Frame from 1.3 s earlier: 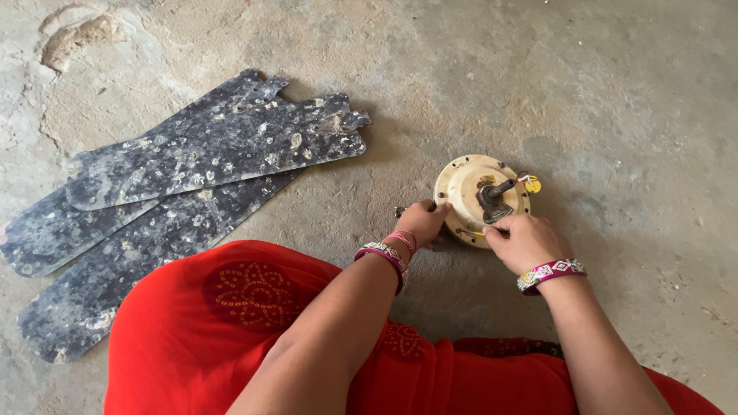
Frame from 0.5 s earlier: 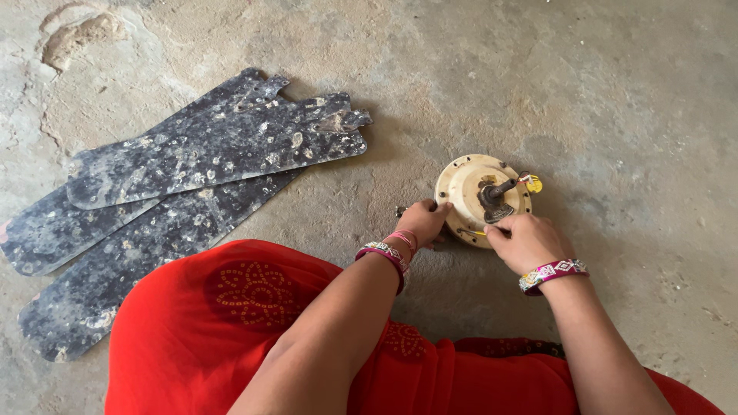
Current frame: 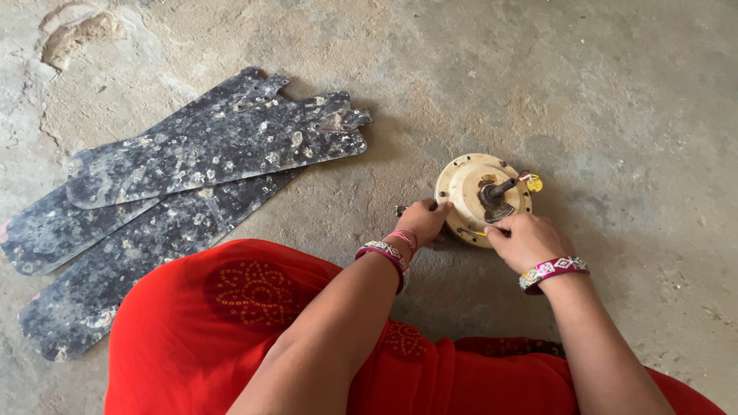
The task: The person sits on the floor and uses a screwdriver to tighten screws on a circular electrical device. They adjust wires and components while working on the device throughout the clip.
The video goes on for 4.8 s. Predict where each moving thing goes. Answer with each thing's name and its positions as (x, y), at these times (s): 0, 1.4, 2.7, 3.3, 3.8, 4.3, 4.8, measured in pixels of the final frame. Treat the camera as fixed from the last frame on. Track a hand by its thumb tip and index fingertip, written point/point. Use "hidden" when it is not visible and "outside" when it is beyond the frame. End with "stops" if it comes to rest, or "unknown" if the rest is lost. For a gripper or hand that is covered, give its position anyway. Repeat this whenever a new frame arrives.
yellow-handled screwdriver: (477, 233) (491, 210) (483, 201) stops
left hand: (450, 203)/(442, 211) (445, 191)/(429, 198) (479, 218)/(467, 200) (469, 213)/(467, 198) (476, 218)/(469, 198) (472, 214)/(469, 198) (469, 215)/(463, 198)
right hand: (489, 231)/(493, 229) (495, 206)/(504, 195) (482, 209)/(496, 195) (481, 212)/(484, 189) (486, 210)/(477, 198) (489, 210)/(486, 197) (481, 211)/(487, 189)

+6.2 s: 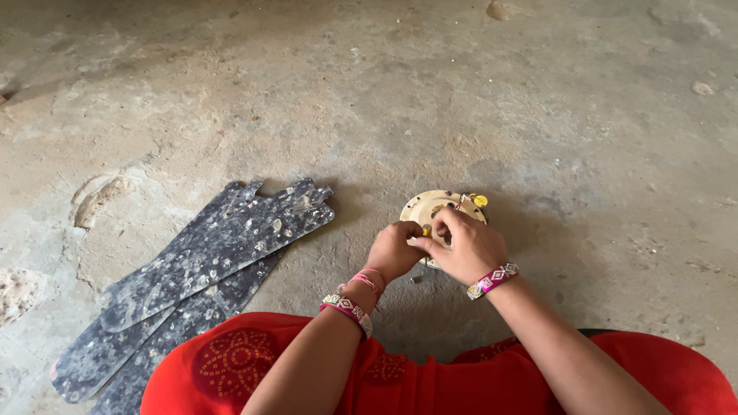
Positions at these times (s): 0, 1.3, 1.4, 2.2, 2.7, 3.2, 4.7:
yellow-handled screwdriver: (427, 233) (438, 239) (438, 239) (439, 240) (437, 240) (434, 236) (514, 219)
left hand: (432, 249)/(424, 237) (425, 240)/(427, 232) (426, 240)/(427, 228) (443, 246)/(439, 230) (442, 247)/(436, 230) (439, 248)/(432, 232) (315, 217)/(320, 222)
right hand: (420, 241)/(439, 229) (437, 225)/(448, 221) (436, 227)/(445, 221) (439, 235)/(435, 228) (437, 236)/(431, 229) (435, 235)/(430, 226) (526, 198)/(510, 205)

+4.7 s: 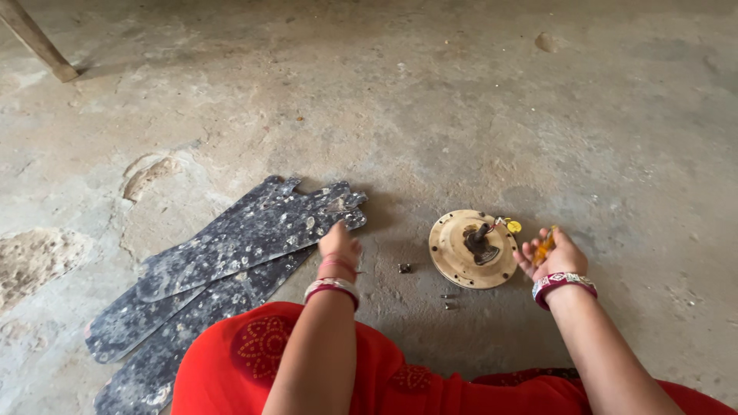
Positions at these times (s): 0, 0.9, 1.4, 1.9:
yellow-handled screwdriver: (543, 248) (514, 235) (489, 230) (481, 229)
dark paint-speckled fan blade: (254, 242) (242, 242) (271, 199) (293, 200)
left hand: (344, 221)/(348, 226) (320, 229)/(317, 230) (337, 199)/(330, 193) (368, 229)/(359, 221)
right hand: (557, 228)/(541, 233) (492, 236)/(504, 247) (472, 232)/(483, 225) (472, 235)/(474, 229)

